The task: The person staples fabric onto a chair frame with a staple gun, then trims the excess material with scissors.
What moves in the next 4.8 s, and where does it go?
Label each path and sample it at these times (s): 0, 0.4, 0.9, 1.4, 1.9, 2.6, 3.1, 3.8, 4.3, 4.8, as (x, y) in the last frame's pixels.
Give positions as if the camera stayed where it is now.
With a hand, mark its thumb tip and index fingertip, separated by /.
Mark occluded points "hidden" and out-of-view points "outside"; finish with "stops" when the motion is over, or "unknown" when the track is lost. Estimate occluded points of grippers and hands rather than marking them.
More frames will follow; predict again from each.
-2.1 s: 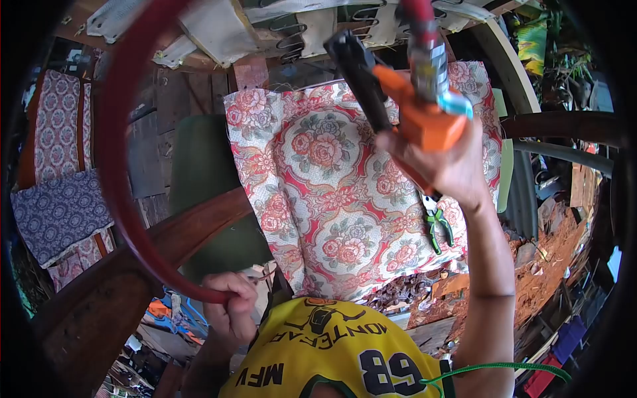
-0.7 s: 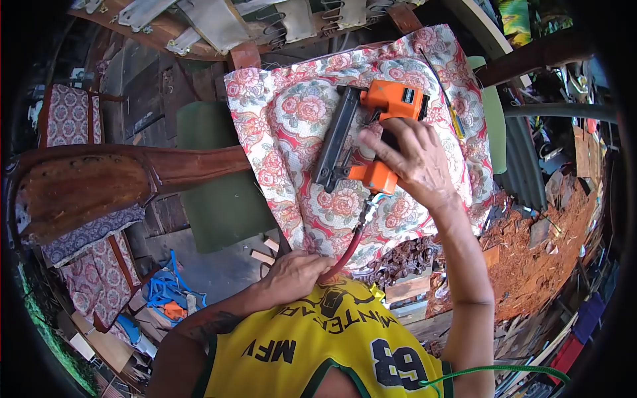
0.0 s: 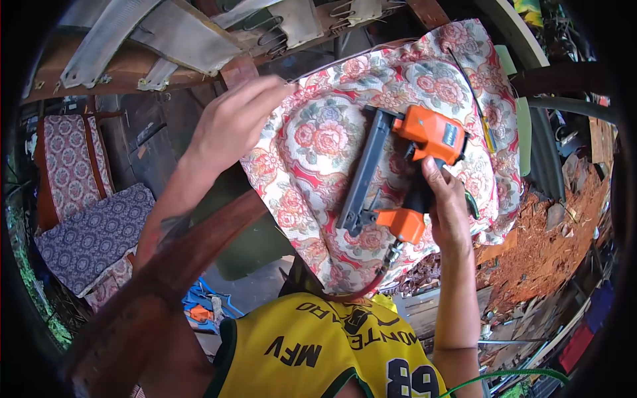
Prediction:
orange pneumatic staple gun: (410, 169) (409, 161) (425, 58) (392, 52) (343, 70) (332, 77) (331, 84) (337, 79) (322, 79) (330, 85)
red air hose: (358, 294) (350, 277) (363, 221) (380, 213) (367, 212) (368, 222) (360, 227) (344, 227) (342, 223) (347, 233)
left hand: (272, 109)/(285, 94) (306, 91)/(286, 85) (301, 87)/(287, 85) (298, 90)/(285, 87) (294, 86)/(282, 87) (288, 84)/(284, 86) (293, 89)/(288, 82) stops
right hand: (424, 157)/(416, 161) (423, 143)/(399, 157) (418, 65)/(431, 69) (376, 55)/(394, 65) (332, 81)/(345, 87) (319, 84)/(333, 93) (314, 103)/(330, 114) (324, 90)/(329, 91) (313, 94)/(330, 104) (320, 103)/(334, 113)

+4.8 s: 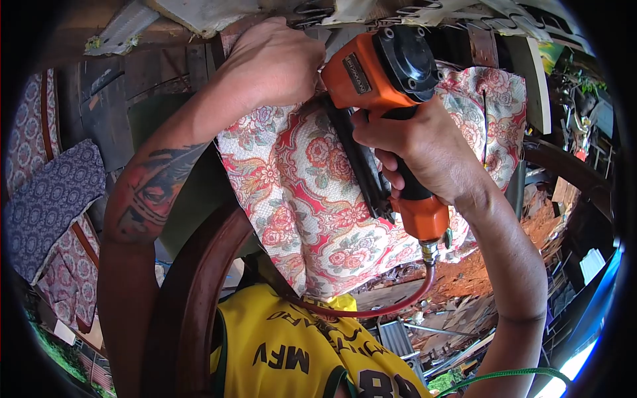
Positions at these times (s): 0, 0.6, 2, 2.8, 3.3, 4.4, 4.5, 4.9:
orange pneumatic staple gun: (388, 117) (477, 166) (471, 193) (419, 107) (413, 102) (406, 115) (411, 113) (490, 166)
red air hose: (383, 310) (404, 317) (403, 311) (411, 304) (411, 305) (393, 308) (398, 308) (414, 312)
left hand: (307, 77)/(302, 67) (315, 76)/(297, 75) (342, 82)/(344, 70) (346, 75)/(332, 70) (326, 72)/(334, 62) (331, 75)/(335, 63) (336, 71)/(335, 63) (344, 78)/(332, 71)
right hand: (368, 137)/(381, 155) (467, 174)/(450, 157) (458, 205)/(456, 202) (397, 100)/(389, 104) (388, 96)/(382, 103) (379, 115)/(389, 128) (389, 110)/(396, 122) (488, 164)/(473, 153)

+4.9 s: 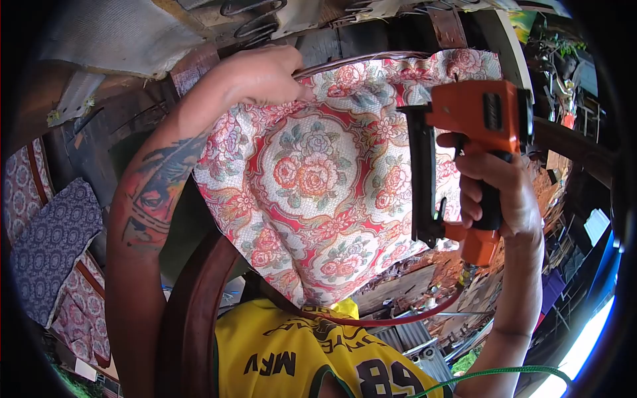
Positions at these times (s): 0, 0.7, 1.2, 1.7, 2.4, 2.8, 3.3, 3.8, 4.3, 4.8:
orange pneumatic staple gun: (468, 159) (441, 115) (399, 101) (393, 101) (383, 114) (393, 109) (499, 136) (432, 110) (432, 106) (414, 101)
red air hose: (403, 319) (414, 310) (410, 303) (408, 305) (392, 309) (398, 313) (428, 313) (420, 304) (419, 300) (415, 302)
left hand: (306, 89)/(295, 82) (323, 83)/(316, 78) (324, 85)/(308, 79) (324, 86)/(311, 76) (323, 81)/(309, 75) (329, 79)/(307, 76) (352, 71)/(327, 72) (354, 78)/(332, 76) (344, 43)/(340, 37) (338, 74)/(339, 69)
right hand: (464, 158)/(448, 147) (429, 125)/(425, 125) (383, 105)/(387, 116) (374, 98)/(379, 109) (363, 115)/(369, 129) (372, 106)/(381, 122) (493, 128)/(484, 126) (416, 104)/(419, 113) (417, 105)/(417, 116) (397, 96)/(398, 105)

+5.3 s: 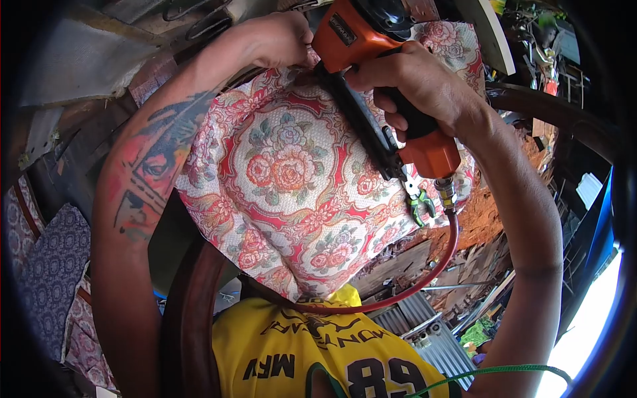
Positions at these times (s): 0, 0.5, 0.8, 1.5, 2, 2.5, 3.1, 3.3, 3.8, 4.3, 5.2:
orange pneumatic staple gun: (378, 85) (376, 91) (441, 86) (429, 78) (406, 72) (399, 77) (395, 88) (400, 83) (486, 111) (473, 157) (473, 163)
red air hose: (401, 297) (394, 294) (415, 295) (418, 293) (417, 287) (416, 286) (408, 287) (409, 291) (427, 291) (417, 305) (422, 301)
left hand: (314, 62)/(302, 58) (314, 63)/(318, 57) (316, 50)/(301, 58) (345, 50)/(322, 52) (335, 50)/(321, 51) (333, 53)/(320, 52) (350, 46)/(353, 26) (339, 50)/(322, 53) (348, 51)/(313, 59) (343, 60)/(323, 53) (331, 62)/(335, 51)
right hand: (357, 83)/(364, 91) (351, 90)/(361, 97) (423, 60)/(414, 67) (407, 68)/(420, 84) (382, 59)/(385, 73) (374, 66)/(389, 81) (365, 77)/(379, 85) (375, 72)/(384, 83) (480, 95)/(466, 91) (472, 163)/(473, 156) (466, 177)/(465, 172)

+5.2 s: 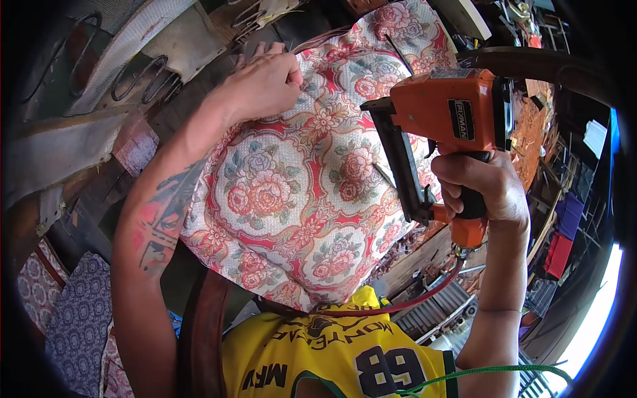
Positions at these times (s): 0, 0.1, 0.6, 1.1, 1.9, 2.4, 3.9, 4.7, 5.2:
orange pneumatic staple gun: (443, 147) (443, 148) (434, 164) (391, 189) (425, 187) (455, 151) (356, 73) (342, 74) (336, 82)
red air hose: (410, 302) (410, 303) (407, 312) (406, 312) (409, 319) (398, 312) (405, 288) stops
left hand: (289, 79)/(292, 67) (287, 84)/(293, 73) (284, 78)/(287, 73) (294, 71)/(305, 65) (289, 48)/(309, 23) (287, 55)/(299, 37) (299, 66)/(302, 48) stops
right hand: (437, 165)/(438, 158) (437, 164)/(436, 157) (439, 180)/(437, 175) (389, 203)/(390, 193) (451, 192)/(425, 189) (499, 142)/(441, 128) (348, 81)/(365, 88) (323, 80)/(336, 79) (314, 89)/(327, 85)

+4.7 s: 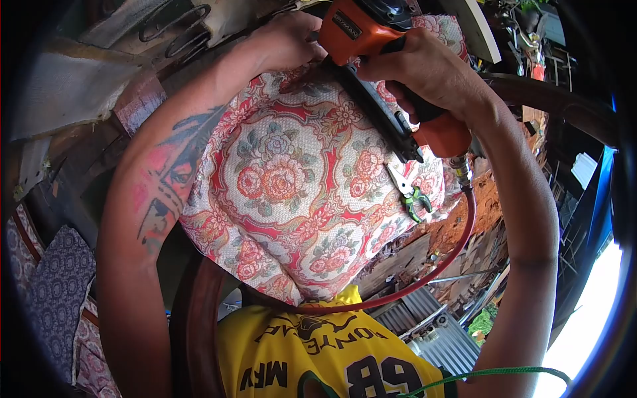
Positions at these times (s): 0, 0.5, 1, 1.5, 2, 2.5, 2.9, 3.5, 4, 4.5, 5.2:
orange pneumatic staple gun: (380, 72) (372, 78) (384, 78) (377, 84) (377, 84) (396, 77) (400, 82) (534, 162) (423, 208) (448, 217) (381, 269)
red air hose: (415, 287) (411, 287) (412, 299) (401, 292) (402, 291) (411, 289) (405, 290) (437, 316) (399, 322) (402, 336) (323, 353)
left hand: (321, 53)/(328, 39) (326, 53)/(332, 41) (320, 51)/(332, 44) (328, 52)/(339, 40) (328, 40)/(334, 38) (322, 36)/(331, 44) (314, 54)/(323, 47) (323, 55)/(344, 45) (310, 66)/(327, 57) (99, 327)/(95, 297) (338, 283)/(330, 280)
right hand: (363, 73)/(371, 75) (352, 80)/(360, 79) (358, 68)/(368, 76) (346, 84)/(361, 91) (350, 79)/(368, 91) (368, 62)/(377, 78) (374, 72)/(387, 90) (562, 155)/(534, 139) (451, 205)/(418, 200) (478, 211)/(442, 201) (407, 256)/(380, 257)

